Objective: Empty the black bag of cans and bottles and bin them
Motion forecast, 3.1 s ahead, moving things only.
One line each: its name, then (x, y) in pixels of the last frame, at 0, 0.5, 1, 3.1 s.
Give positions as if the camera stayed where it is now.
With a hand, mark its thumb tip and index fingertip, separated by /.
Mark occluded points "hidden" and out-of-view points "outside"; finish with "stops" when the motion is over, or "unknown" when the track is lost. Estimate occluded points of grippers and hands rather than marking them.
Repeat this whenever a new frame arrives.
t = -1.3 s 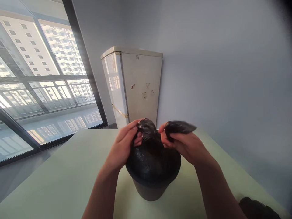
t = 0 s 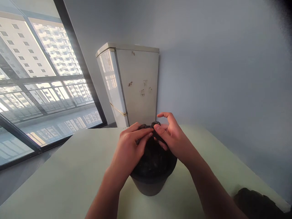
black bag of cans and bottles: (152, 153) (148, 156) (147, 148) (213, 155)
left hand: (151, 133)/(157, 136) (148, 130)/(145, 144) (128, 127)/(132, 129) (133, 138)/(136, 135)
right hand: (153, 127)/(157, 118) (149, 139)/(152, 147) (168, 130)/(182, 139) (249, 160)/(251, 164)

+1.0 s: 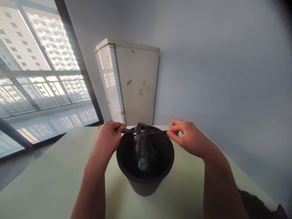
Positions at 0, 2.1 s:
black bag of cans and bottles: (144, 148) (208, 156)
left hand: (126, 126)/(130, 128) (131, 137)/(133, 134)
right hand: (166, 130)/(180, 140) (243, 162)/(245, 166)

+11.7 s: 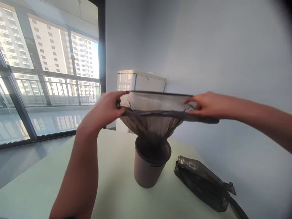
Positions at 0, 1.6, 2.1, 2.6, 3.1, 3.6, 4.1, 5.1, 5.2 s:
mauve plastic bin: (151, 164) (151, 164) (151, 164) (151, 164) (151, 164) (151, 164) (151, 164) (145, 162) (149, 158)
empty black bin liner: (155, 119) (150, 157) (152, 157) (150, 156) (146, 150) (149, 151) (151, 154) (148, 156) (152, 153)
left hand: (126, 108)/(129, 94) (125, 157)/(128, 146) (132, 165)/(134, 159) (128, 159)/(128, 154) (126, 154)/(126, 152) (124, 151)/(126, 148) (121, 148)/(125, 145) (131, 161)/(131, 151) (129, 155)/(130, 149)
right hand: (187, 109)/(188, 104) (168, 138)/(164, 140) unknown

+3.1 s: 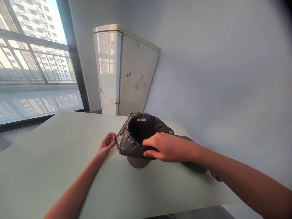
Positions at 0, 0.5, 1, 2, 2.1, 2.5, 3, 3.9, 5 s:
black bag of cans and bottles: (195, 163) (195, 163) (195, 163) (195, 163) (195, 163) (195, 163) (195, 163) (189, 162) (157, 179)
mauve plastic bin: (141, 152) (141, 152) (141, 152) (138, 146) (143, 143) (157, 124) (177, 123) (179, 127) (179, 127)
empty black bin liner: (141, 135) (144, 136) (147, 139) (142, 140) (148, 138) (157, 114) (181, 113) (184, 119) (184, 119)
left hand: (116, 141)/(116, 139) (114, 138)/(115, 134) (108, 136)/(113, 131) (123, 148)/(122, 137) (119, 142)/(120, 134) (117, 136)/(118, 135) (121, 138)/(120, 136) (159, 162)/(161, 154) (149, 173)/(147, 167)
right hand: (146, 157)/(150, 155) (144, 121)/(138, 116) (162, 112)/(156, 111) (164, 159)/(166, 149) (158, 154)/(153, 150) (161, 120)/(160, 117) (181, 120)/(178, 114) (191, 166)/(183, 165) (170, 157)/(166, 148)

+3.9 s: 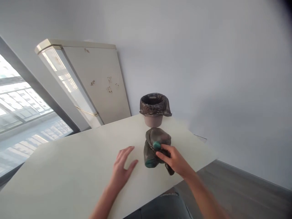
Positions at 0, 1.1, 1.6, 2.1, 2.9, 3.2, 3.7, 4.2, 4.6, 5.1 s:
black bag of cans and bottles: (156, 147) (125, 179) (128, 158) (115, 176) (116, 163) (117, 167) (119, 160) (119, 166) (120, 165) (117, 168)
left hand: (133, 158)/(134, 150) (120, 173)/(122, 168) (127, 174)/(127, 179) (105, 172)/(108, 180) (84, 179)/(90, 166) (118, 176)/(117, 167) (72, 170)/(78, 167) (97, 169)/(99, 160) (88, 181)/(86, 167) (127, 176)/(130, 175)
right hand: (156, 151)/(154, 151) (131, 152)/(131, 144) outside outside (142, 153)/(139, 151) (136, 162)/(137, 162) (146, 151)/(145, 148) (138, 170)/(135, 165) (146, 167)/(150, 172) (144, 156)/(143, 149)

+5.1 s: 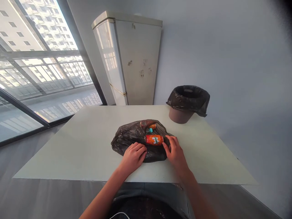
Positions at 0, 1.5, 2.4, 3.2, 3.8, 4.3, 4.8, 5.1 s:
black bag of cans and bottles: (141, 140) (139, 148) (139, 148) (139, 148) (139, 148) (141, 148) (141, 147) (145, 148)
clear plastic bottle with teal cap: hidden (153, 162) (93, 115) stops
orange soda can: (154, 140) (154, 140) (153, 145) (159, 145) (113, 118) stops
clear plastic bottle with teal cap: (145, 130) (145, 130) (145, 130) hidden hidden hidden hidden (155, 136)
left hand: (146, 151)/(148, 151) (141, 160)/(152, 151) (101, 117)/(87, 110) (104, 126)/(100, 122) (118, 122)/(113, 118) (116, 120)/(108, 116) (126, 132)/(129, 131) (125, 138)/(127, 129)
right hand: (164, 142)/(164, 135) (157, 167)/(157, 163) (163, 144)/(163, 140) (161, 150)/(169, 138) (157, 143)/(156, 144) (154, 138)/(152, 136) (151, 139)/(147, 131) (161, 139)/(164, 133)

